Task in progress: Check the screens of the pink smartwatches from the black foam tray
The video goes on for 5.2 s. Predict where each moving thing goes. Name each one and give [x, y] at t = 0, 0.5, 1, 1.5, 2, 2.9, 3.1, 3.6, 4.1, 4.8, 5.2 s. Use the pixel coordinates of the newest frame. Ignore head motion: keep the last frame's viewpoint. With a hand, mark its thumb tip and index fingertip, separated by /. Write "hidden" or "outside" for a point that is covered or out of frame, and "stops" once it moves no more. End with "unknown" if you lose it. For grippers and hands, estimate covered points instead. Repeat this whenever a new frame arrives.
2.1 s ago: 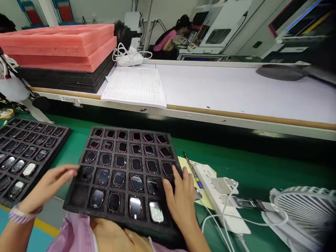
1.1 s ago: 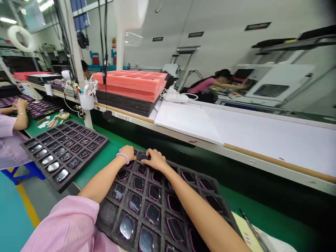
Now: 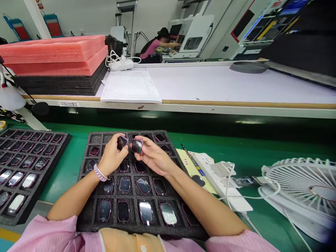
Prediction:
pink smartwatch: [122, 143] [122, 143] [122, 145] [123, 144] [123, 144] [122, 144] [123, 144] [122, 144] [128, 144] [130, 147] [129, 146]
left hand: [126, 147]/[125, 136] [128, 148]/[125, 135] [127, 148]/[125, 136] [128, 148]/[126, 136] [128, 149]/[126, 136] [127, 148]/[125, 136] [127, 148]/[125, 137] [128, 147]/[125, 136] [129, 144]/[126, 135] [131, 148]/[128, 140] [133, 149]/[128, 140]

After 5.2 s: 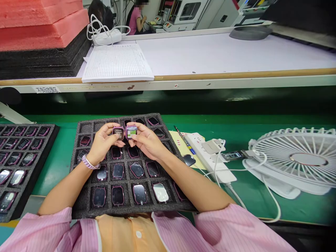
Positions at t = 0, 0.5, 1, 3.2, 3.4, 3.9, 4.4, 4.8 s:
pink smartwatch: [118, 133] [118, 133] [121, 134] hidden [118, 107] [109, 89] [115, 88] [116, 87]
pink smartwatch: [131, 132] [131, 132] [132, 132] hidden [170, 97] [141, 82] [143, 85] [138, 87]

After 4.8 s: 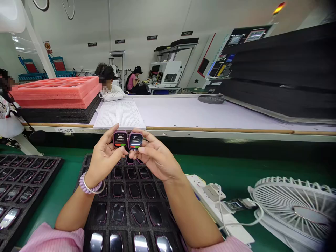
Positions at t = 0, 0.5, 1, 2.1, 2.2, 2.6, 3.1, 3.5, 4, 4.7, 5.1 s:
pink smartwatch: [121, 139] [122, 140] [124, 141] [124, 141] [124, 142] [127, 142] [129, 146] [129, 144] [127, 140] [120, 106] [118, 82]
pink smartwatch: [135, 141] [138, 140] [139, 141] [140, 142] [140, 142] [142, 141] [145, 144] [144, 143] [142, 140] [136, 107] [138, 82]
left hand: [127, 146]/[120, 124] [128, 147]/[122, 127] [130, 148]/[123, 128] [131, 149]/[123, 132] [132, 148]/[123, 132] [130, 148]/[125, 131] [130, 148]/[130, 134] [128, 150]/[129, 134] [129, 147]/[126, 128] [122, 117]/[120, 93] [119, 95]/[116, 61]
right hand: [136, 150]/[133, 131] [138, 148]/[136, 132] [138, 148]/[135, 131] [138, 150]/[136, 131] [138, 150]/[136, 132] [139, 150]/[139, 131] [139, 148]/[140, 135] [139, 149]/[140, 134] [141, 146]/[138, 130] [143, 99]/[133, 96] [144, 62]/[132, 66]

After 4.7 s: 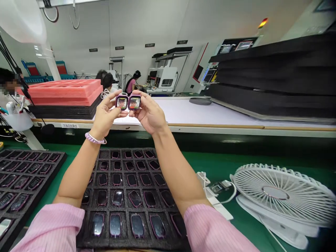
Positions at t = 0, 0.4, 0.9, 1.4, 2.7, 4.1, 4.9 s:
pink smartwatch: [122, 102] [121, 83] [122, 85] [121, 124] [119, 128] [118, 95] [120, 101]
pink smartwatch: [134, 102] [136, 82] [138, 85] [134, 124] [136, 127] [137, 92] [137, 100]
left hand: [123, 111]/[121, 92] [121, 92]/[119, 67] [132, 94]/[122, 71] [129, 130]/[121, 114] [121, 135]/[117, 118] [124, 104]/[118, 81] [127, 109]/[120, 90]
right hand: [139, 96]/[132, 94] [139, 68]/[131, 71] [137, 94]/[134, 74] [132, 132]/[131, 116] [136, 135]/[133, 119] [135, 102]/[132, 80] [137, 102]/[133, 90]

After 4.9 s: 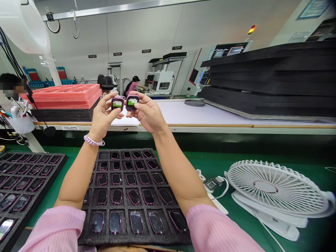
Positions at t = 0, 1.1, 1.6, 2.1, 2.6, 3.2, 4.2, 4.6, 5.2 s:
pink smartwatch: [118, 104] hidden hidden [78, 117] [97, 148] [95, 157] hidden hidden hidden
pink smartwatch: [132, 103] [165, 100] [152, 111] [143, 120] [110, 149] [107, 154] hidden hidden hidden
pink smartwatch: [114, 155] [114, 155] [114, 155] [114, 155] hidden hidden [110, 132] [114, 134] [113, 133]
pink smartwatch: [127, 155] [127, 155] [127, 155] [127, 155] hidden hidden [120, 138] [126, 131] [126, 133]
right hand: [133, 104]/[129, 94] [182, 98]/[166, 85] unknown

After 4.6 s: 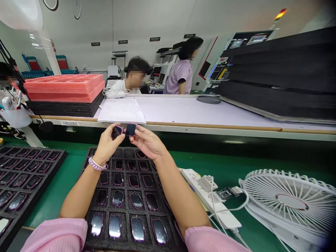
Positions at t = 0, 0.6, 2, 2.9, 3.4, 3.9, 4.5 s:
left hand: [125, 134]/[121, 124] [123, 134]/[118, 121] [124, 135]/[119, 122] [123, 134]/[119, 121] [123, 134]/[119, 121] [124, 134]/[119, 121] [123, 127]/[122, 122]
right hand: [132, 132]/[129, 126] [135, 132]/[130, 123] [136, 135]/[132, 124] [138, 135]/[133, 125] [137, 135]/[132, 125] [135, 137]/[131, 126] [139, 125]/[134, 125]

